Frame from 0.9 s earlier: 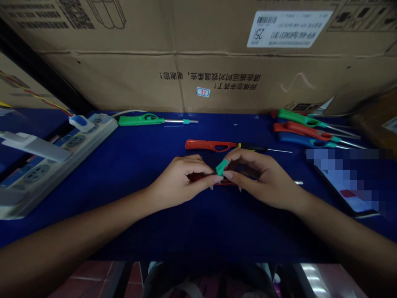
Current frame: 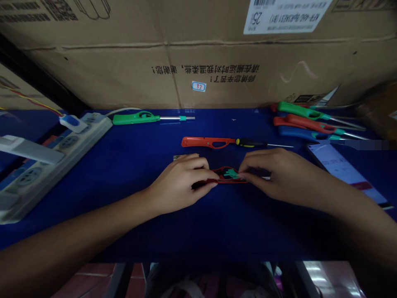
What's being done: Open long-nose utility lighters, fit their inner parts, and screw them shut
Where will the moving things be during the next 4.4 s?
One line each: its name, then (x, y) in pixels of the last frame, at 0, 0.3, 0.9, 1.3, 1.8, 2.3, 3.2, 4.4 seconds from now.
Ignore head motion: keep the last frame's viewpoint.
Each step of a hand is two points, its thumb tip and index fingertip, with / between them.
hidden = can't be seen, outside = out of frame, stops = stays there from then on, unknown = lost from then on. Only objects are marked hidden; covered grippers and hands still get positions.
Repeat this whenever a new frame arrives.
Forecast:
teal plastic trigger: (230, 174) (228, 175) (228, 175) (228, 175) (225, 174) (223, 173) stops
left hand: (214, 182)/(220, 181) (215, 182)/(220, 181) (216, 182)/(219, 181) (215, 182)/(218, 181) (215, 183)/(220, 174) (216, 184)/(218, 173) stops
right hand: (245, 173)/(242, 179) (240, 174)/(237, 180) (240, 173)/(236, 180) (238, 172)/(234, 179) (237, 172)/(233, 180) (235, 172)/(234, 180) (239, 170)/(238, 179) (235, 176)/(230, 172)

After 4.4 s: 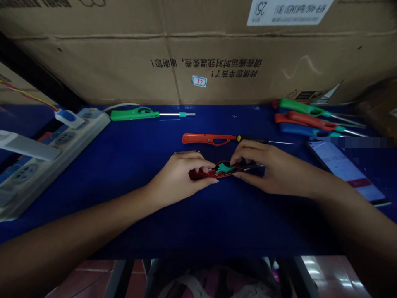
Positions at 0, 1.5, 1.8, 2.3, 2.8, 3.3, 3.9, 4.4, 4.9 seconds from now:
teal plastic trigger: (223, 168) (225, 169) (222, 169) (222, 169) (221, 171) (221, 171) (219, 171) (219, 175) (217, 175)
right hand: (236, 173)/(231, 169) (238, 166)/(234, 166) (234, 170)/(232, 176) (233, 171)/(233, 176) (228, 177)/(232, 173) (233, 174)/(231, 178) (230, 174)/(230, 181) (225, 186)/(232, 170) (232, 184)/(230, 185)

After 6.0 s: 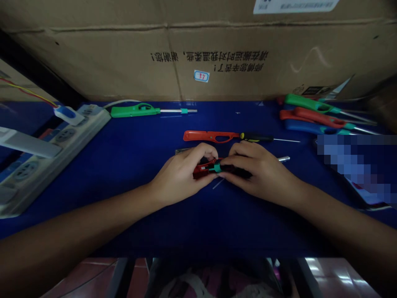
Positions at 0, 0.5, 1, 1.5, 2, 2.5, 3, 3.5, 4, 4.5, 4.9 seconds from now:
left hand: (215, 174)/(215, 161) (217, 174)/(218, 160) (210, 176)/(215, 166) (206, 173)/(214, 168) (211, 173)/(216, 169) (209, 173)/(215, 168) (209, 173)/(214, 168) (210, 173)/(215, 170) (211, 170)/(217, 166) (216, 170)/(221, 165) (202, 167)/(220, 165)
right hand: (221, 174)/(219, 168) (221, 170)/(219, 175) (221, 171)/(220, 174) (221, 171)/(219, 173) (222, 171)/(221, 174) (221, 168)/(227, 178) (221, 170)/(220, 176) (221, 168)/(225, 177) stops

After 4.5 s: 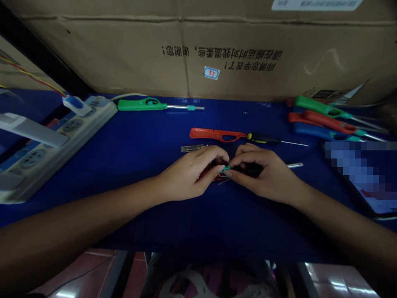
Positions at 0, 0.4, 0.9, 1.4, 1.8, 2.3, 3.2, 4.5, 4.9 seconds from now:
teal plastic trigger: (226, 169) (226, 170) (226, 173) (222, 177) (225, 176) (225, 177) (224, 173) (219, 163) (222, 164)
left hand: (222, 169)/(228, 164) (208, 165)/(227, 164) (217, 168)/(229, 164) (217, 175)/(229, 167) (219, 172)/(229, 167) (218, 170)/(225, 171) (223, 176)/(220, 169) (219, 167)/(228, 155) (219, 168)/(231, 160)
right hand: (227, 171)/(228, 174) (228, 170)/(230, 174) (229, 169)/(232, 174) (227, 175)/(225, 179) (231, 173)/(233, 181) (229, 175)/(230, 180) (239, 176)/(233, 162) (237, 171)/(233, 166) (236, 169)/(234, 170)

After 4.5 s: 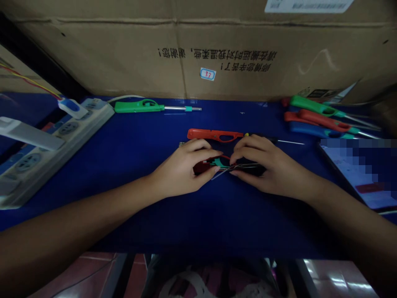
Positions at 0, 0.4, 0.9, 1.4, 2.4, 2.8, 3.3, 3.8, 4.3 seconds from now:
teal plastic trigger: (217, 163) (220, 164) (221, 166) (222, 166) (228, 167) (229, 168) (227, 166) (227, 166) (224, 165)
left hand: (217, 167)/(225, 155) (217, 168)/(229, 160) (214, 169)/(233, 164) (214, 170)/(224, 163) (218, 173)/(226, 171) (218, 174)/(228, 171) (214, 176)/(225, 173) (217, 175)/(226, 175) (216, 175)/(216, 163)
right hand: (235, 171)/(231, 166) (234, 168)/(232, 170) (231, 169)/(227, 167) (237, 171)/(228, 169) (236, 164)/(234, 163) (241, 170)/(235, 168) (238, 170)/(232, 172) (236, 169)/(229, 170) (232, 166)/(222, 166)

